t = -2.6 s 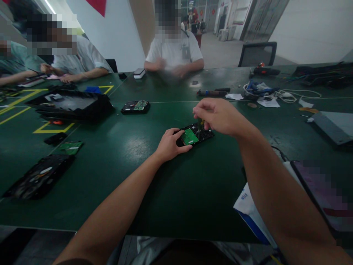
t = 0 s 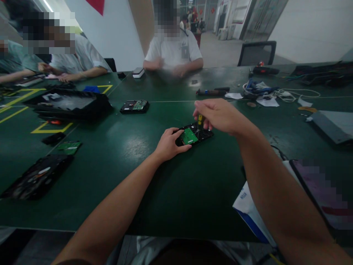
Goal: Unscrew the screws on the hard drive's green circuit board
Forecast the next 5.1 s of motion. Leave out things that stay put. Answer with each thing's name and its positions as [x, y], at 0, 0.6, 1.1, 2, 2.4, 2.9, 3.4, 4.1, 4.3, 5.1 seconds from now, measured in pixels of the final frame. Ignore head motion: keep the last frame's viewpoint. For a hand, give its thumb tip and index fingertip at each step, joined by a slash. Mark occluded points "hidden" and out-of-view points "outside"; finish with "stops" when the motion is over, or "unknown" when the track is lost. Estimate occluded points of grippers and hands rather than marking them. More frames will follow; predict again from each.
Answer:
right hand: [191, 104]/[195, 117] [192, 108]/[197, 118] [196, 110]/[200, 115] [195, 105]/[195, 114] [196, 110]/[201, 113] [193, 110]/[198, 114] [195, 107]/[195, 111] [197, 109]/[202, 112] [197, 109]/[200, 112] [194, 108]/[197, 114]

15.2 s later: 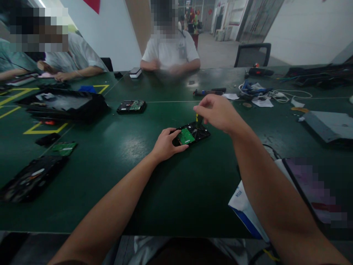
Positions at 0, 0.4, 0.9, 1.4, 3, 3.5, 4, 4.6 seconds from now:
black hard drive with green circuit board: [191, 135] [191, 135] [191, 135] [191, 135] [191, 134] hidden hidden [184, 131]
yellow and black screwdriver: [198, 119] [197, 117] [197, 119] [197, 120] [221, 79] [232, 88] [244, 96] [209, 121]
right hand: [193, 107]/[198, 110] [192, 104]/[194, 108] [191, 103]/[192, 111] [190, 106]/[194, 112] [210, 81]/[214, 74] unknown

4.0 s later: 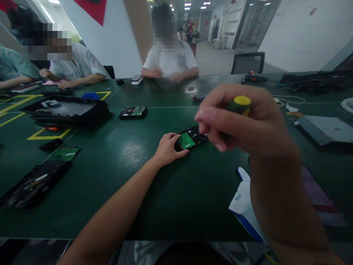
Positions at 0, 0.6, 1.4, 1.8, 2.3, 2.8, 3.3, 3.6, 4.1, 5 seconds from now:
black hard drive with green circuit board: hidden [185, 135] [183, 135] [189, 137] [189, 137] [189, 138] [188, 150] stops
yellow and black screwdriver: [237, 109] [208, 126] [209, 126] [211, 128] [215, 132] [216, 132] [216, 132] [213, 134] [207, 139] [208, 139]
right hand: [202, 115]/[203, 123] [204, 128]/[208, 128] [203, 129]/[208, 131] [207, 129]/[209, 129] [211, 134]/[212, 134] [212, 133]/[212, 135] [211, 132]/[211, 134] [207, 134]/[207, 135] [201, 141]/[202, 142] [202, 140]/[202, 142]

